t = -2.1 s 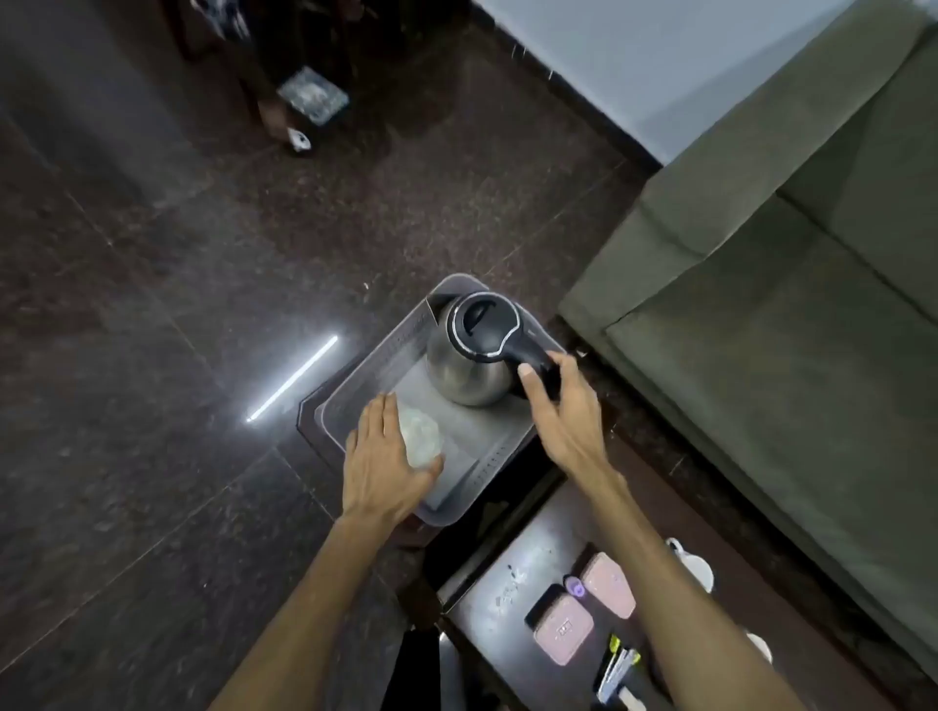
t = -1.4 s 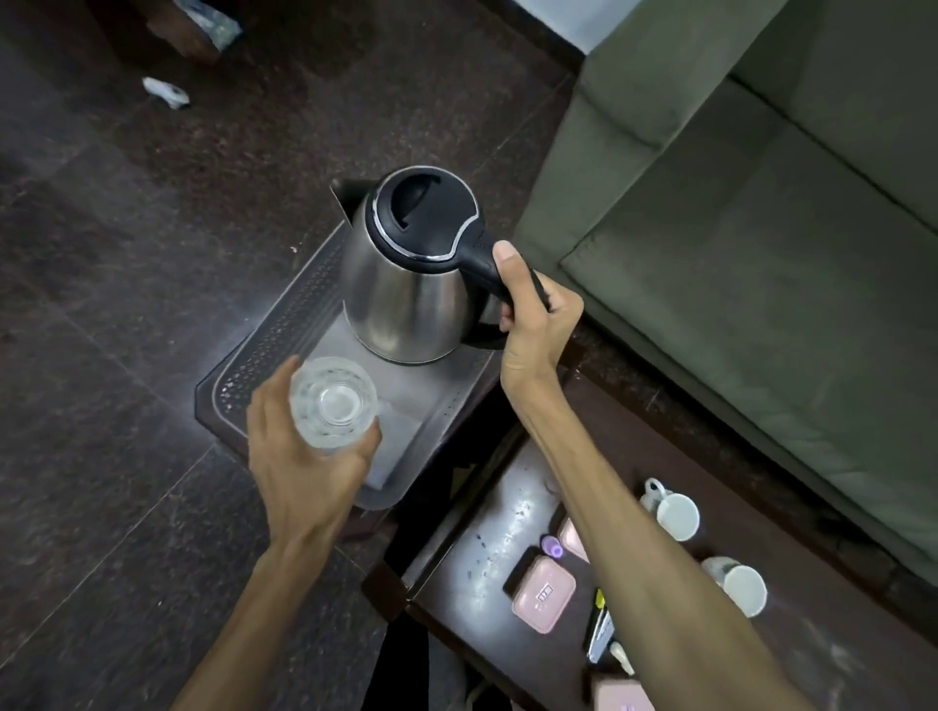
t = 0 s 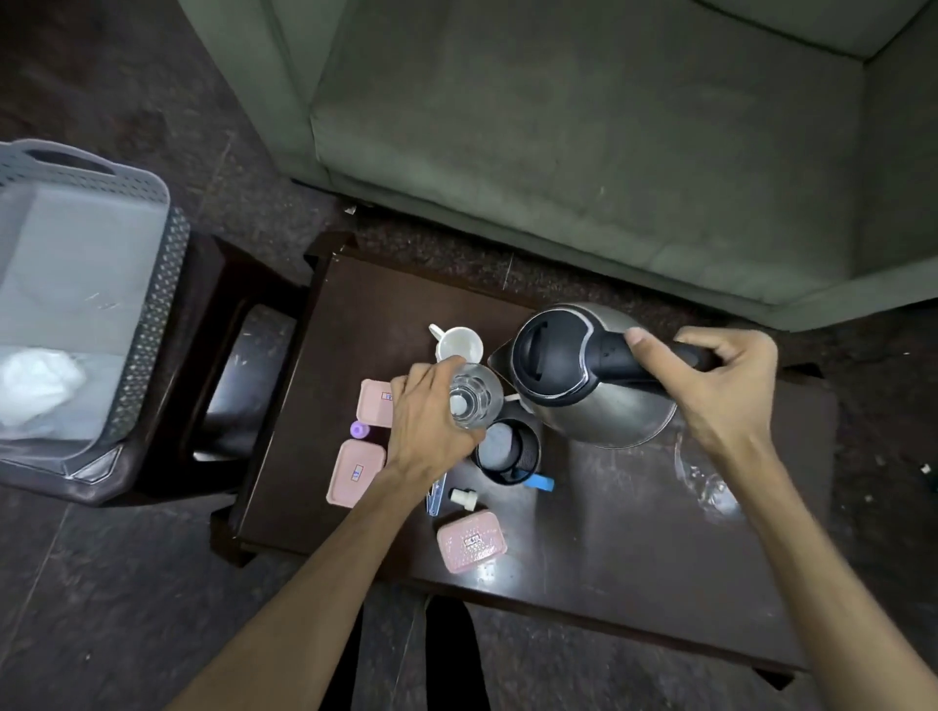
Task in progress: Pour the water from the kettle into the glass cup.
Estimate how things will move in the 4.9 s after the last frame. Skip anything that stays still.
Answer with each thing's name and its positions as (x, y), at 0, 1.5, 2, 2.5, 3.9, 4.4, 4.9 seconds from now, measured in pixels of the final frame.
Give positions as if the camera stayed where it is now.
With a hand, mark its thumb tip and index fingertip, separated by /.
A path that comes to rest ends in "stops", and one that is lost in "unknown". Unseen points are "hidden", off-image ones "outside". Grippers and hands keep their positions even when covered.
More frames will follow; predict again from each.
steel kettle with black lid: (589, 374) (582, 417) (571, 421) (572, 420) (591, 404) (377, 260) outside
left hand: (480, 428)/(463, 366) (469, 438)/(449, 382) (467, 440)/(445, 386) (469, 439)/(446, 386) (453, 433)/(440, 397) (311, 342)/(302, 287) outside
right hand: (628, 331)/(704, 381) (550, 365)/(641, 398) (541, 370)/(629, 401) (538, 368)/(628, 401) (653, 337)/(743, 407) (466, 166)/(526, 282) outside/(24, 154)

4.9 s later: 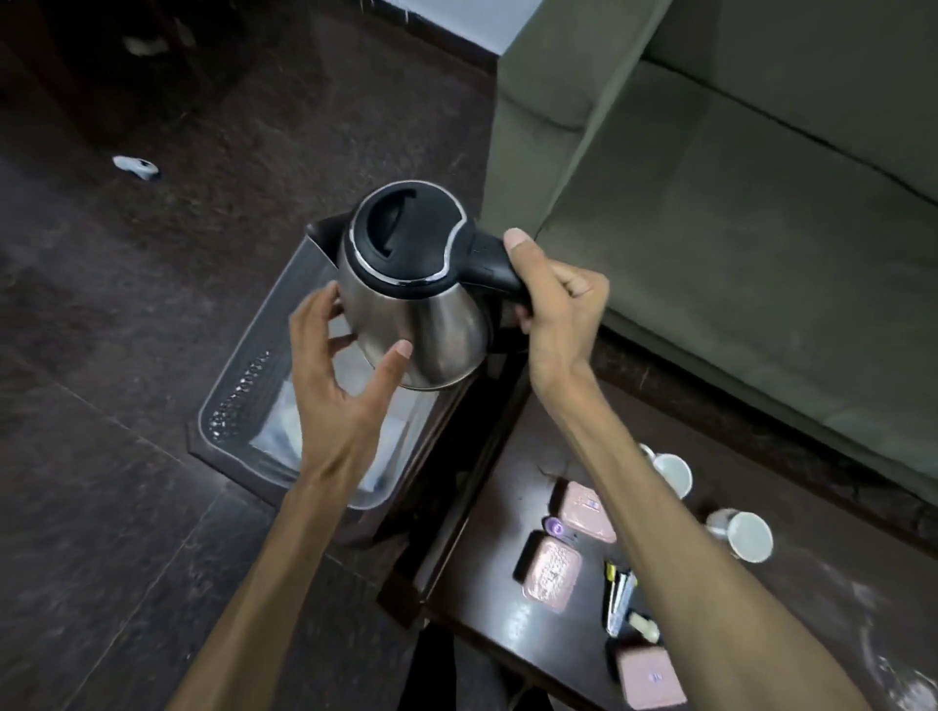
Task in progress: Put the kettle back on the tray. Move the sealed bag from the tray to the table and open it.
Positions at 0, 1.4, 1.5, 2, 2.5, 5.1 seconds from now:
steel kettle with black lid: (415, 286) (341, 294) stops
clear zip bag with blue seal: (293, 425) (328, 422) (327, 405) (482, 458) (580, 509) (660, 532)
white tissue: hidden (320, 415) (326, 399) (516, 438) (675, 503) (732, 566)
left hand: (404, 340)/(353, 289) (308, 446)/(313, 419) (302, 448)/(309, 426) (496, 472)/(509, 474) (587, 507)/(630, 540) (686, 626)/(688, 616)
right hand: (506, 238)/(541, 318) (361, 420)/(360, 412) (363, 413)/(362, 413) (542, 490)/(527, 465) (705, 585)/(685, 587) (695, 581)/(703, 588)

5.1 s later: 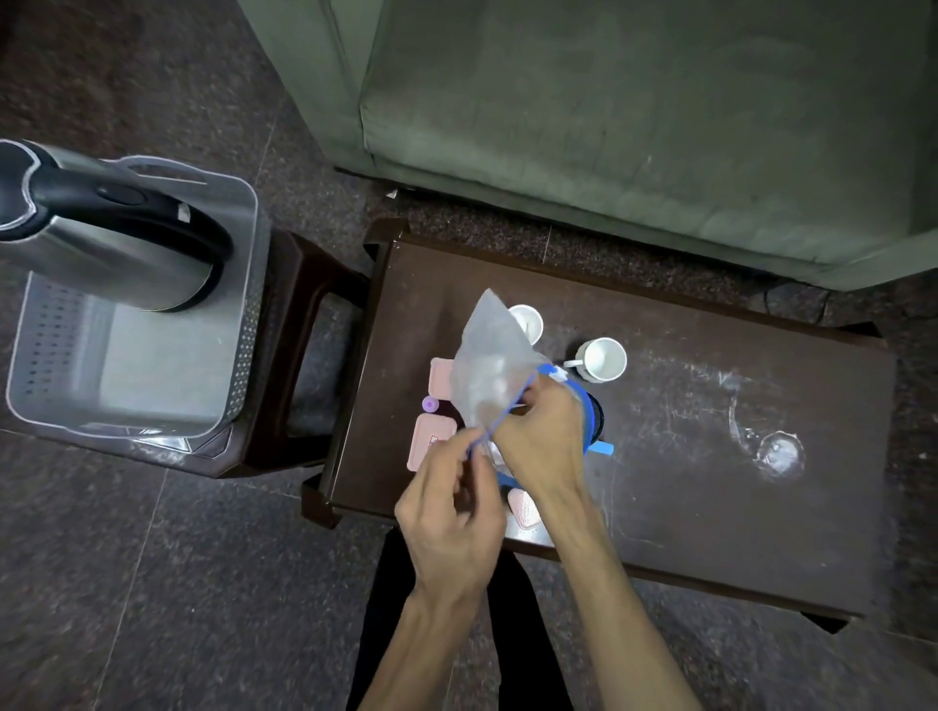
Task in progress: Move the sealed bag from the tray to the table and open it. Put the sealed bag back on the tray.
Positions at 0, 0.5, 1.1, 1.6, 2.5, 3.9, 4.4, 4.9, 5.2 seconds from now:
clear zip bag with blue seal: (498, 378) (541, 397) (484, 411) (516, 419) (449, 437) (218, 420) (110, 358) (143, 371) (155, 376)
white tissue: (491, 381) (536, 410) (597, 425) (570, 423) hidden (567, 418) stops
left hand: (464, 446)/(470, 437) (468, 416)/(473, 406) (439, 419)/(439, 404) (469, 424)/(473, 408) (311, 400)/(377, 410) (162, 392)/(174, 390) (37, 342)/(32, 305) (126, 411)/(128, 379) (133, 403)/(128, 376)
right hand: (499, 409)/(503, 412) (587, 428)/(591, 443) (632, 427)/(617, 417) (586, 405)/(607, 402) (489, 414)/(495, 407) (268, 392)/(287, 365) (176, 328)/(148, 318) (179, 417)/(171, 379) (189, 415)/(177, 372)

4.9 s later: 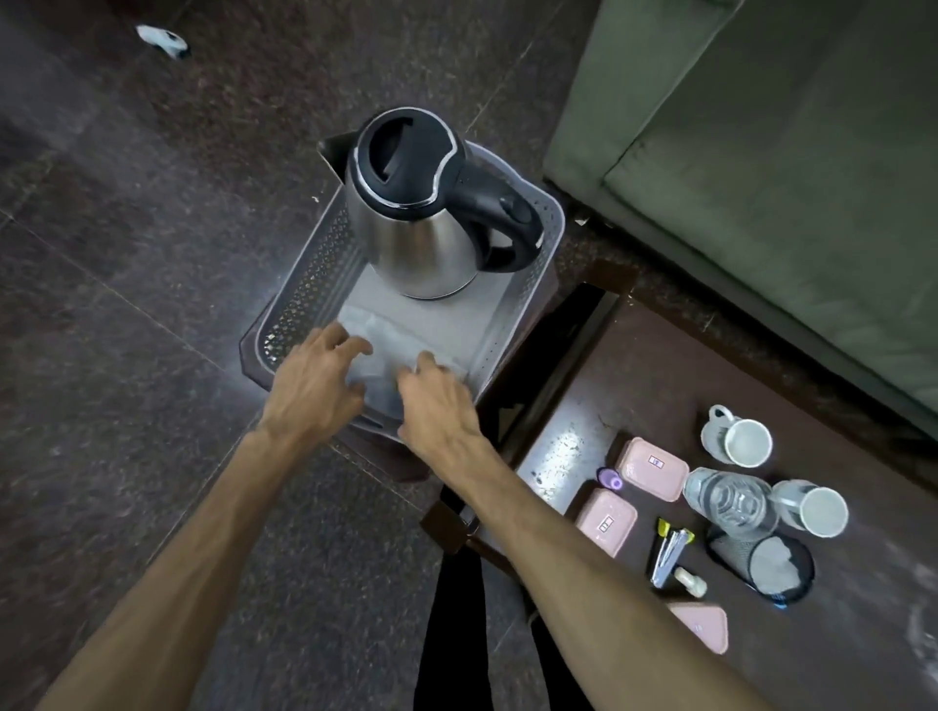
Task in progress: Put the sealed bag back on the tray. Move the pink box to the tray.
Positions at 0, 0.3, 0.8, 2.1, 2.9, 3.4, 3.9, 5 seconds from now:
pink lidded box: (654, 469) (654, 469) (654, 469) (540, 341) (427, 348) (460, 354) stops
pink lidded box: (605, 522) (605, 522) (605, 522) (452, 411) (416, 401) stops
pink lidded box: (703, 626) (703, 626) (703, 626) (703, 626) (703, 626) (703, 626) (703, 626) (626, 544)
left hand: (352, 389)/(361, 355) (357, 381)/(356, 349) (544, 468)/(552, 458) (433, 437)/(418, 383) (388, 416)/(364, 406) (450, 437)/(445, 426) (665, 597)/(665, 585) (599, 552)/(608, 543)
right hand: (405, 417)/(405, 373) (410, 417)/(408, 366) (604, 440)/(589, 424) (559, 328)/(551, 324) (455, 350)/(450, 319) (512, 376)/(506, 365) (708, 589)/(707, 582) (667, 537)/(656, 513)

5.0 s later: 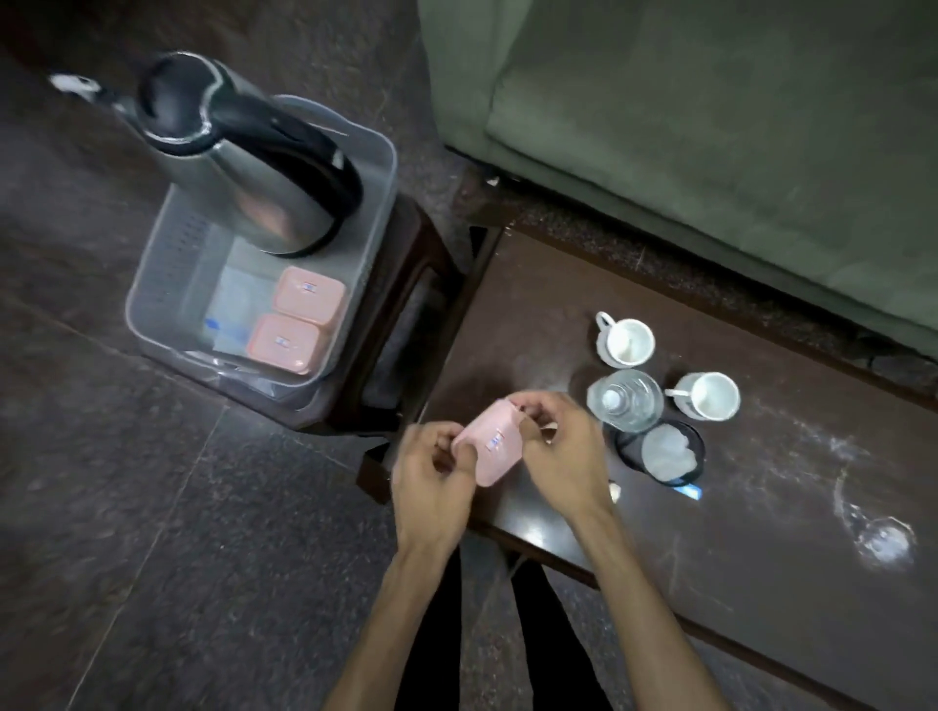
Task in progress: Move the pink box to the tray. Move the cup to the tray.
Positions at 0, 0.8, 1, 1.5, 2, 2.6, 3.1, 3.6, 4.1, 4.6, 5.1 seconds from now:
pink lidded box: (492, 441) (228, 298) (242, 302) (243, 310) stops
white cup with handle: (627, 343) (627, 343) (627, 343) (627, 343) (627, 343) (627, 342) (549, 273) (222, 264) (154, 291) (189, 298) (191, 304)
white cup with handle: (709, 396) (709, 396) (709, 396) (709, 396) (709, 396) (719, 390) (646, 250) (286, 212) (175, 230) (207, 249) (207, 254)
left hand: (462, 450)/(466, 439) (221, 313)/(214, 314) (237, 320)/(220, 327) (304, 333)/(302, 321) (578, 360)/(595, 341) (609, 352)/(616, 344) (545, 308)/(551, 296) (242, 293)/(238, 282) (163, 316)/(172, 311) (192, 323)/(196, 316) (195, 332)/(188, 310)
right hand: (525, 426)/(510, 405) (248, 285)/(248, 277) (253, 287)/(248, 271) (374, 309)/(366, 301) (693, 365)/(684, 353) (696, 405)/(701, 393) (630, 285)/(632, 273) (288, 250)/(295, 249) (192, 258)/(198, 265) (230, 273)/(217, 270) (230, 279)/(213, 256)

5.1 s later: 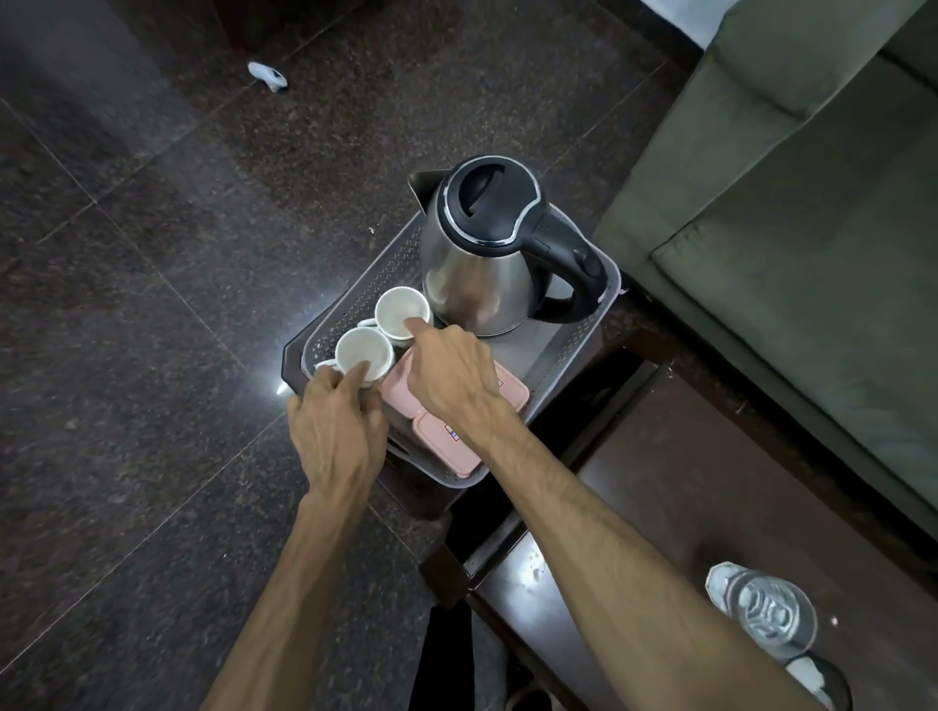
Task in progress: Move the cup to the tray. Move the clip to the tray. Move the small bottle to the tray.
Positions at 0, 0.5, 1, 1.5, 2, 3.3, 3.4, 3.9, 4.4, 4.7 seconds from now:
bunch of yellow-tipped clips: (690, 652) (690, 652) (690, 652) (695, 646) (663, 665) (448, 423) stops
blue stapler-like clip: outside outside outside outside (729, 707) (476, 418) stops
small purple bottle: (626, 555) (626, 555) (626, 555) (626, 555) (626, 555) (626, 555) (626, 555) (626, 555) (637, 569) (610, 535)
small white bottle: (702, 689) (702, 689) (702, 689) (702, 689) (702, 689) (702, 689) (702, 689) (702, 689) (691, 665) (657, 577)
left hand: (367, 391)/(364, 363) (557, 501)/(542, 492) (696, 678)/(673, 647) (705, 662)/(680, 629) (681, 682)/(661, 652) (452, 445)/(420, 410) (459, 458)/(449, 435) (632, 611)/(630, 576) (639, 584)/(638, 575) (623, 548)/(618, 543)
right hand: (426, 354)/(412, 322) (556, 446)/(542, 431) (716, 697)/(712, 683) outside/(800, 710) outside/(728, 709) (508, 434)/(504, 416) (537, 459)/(530, 446) (683, 667)/(683, 648) (690, 675)/(695, 653) (654, 583)/(654, 563)

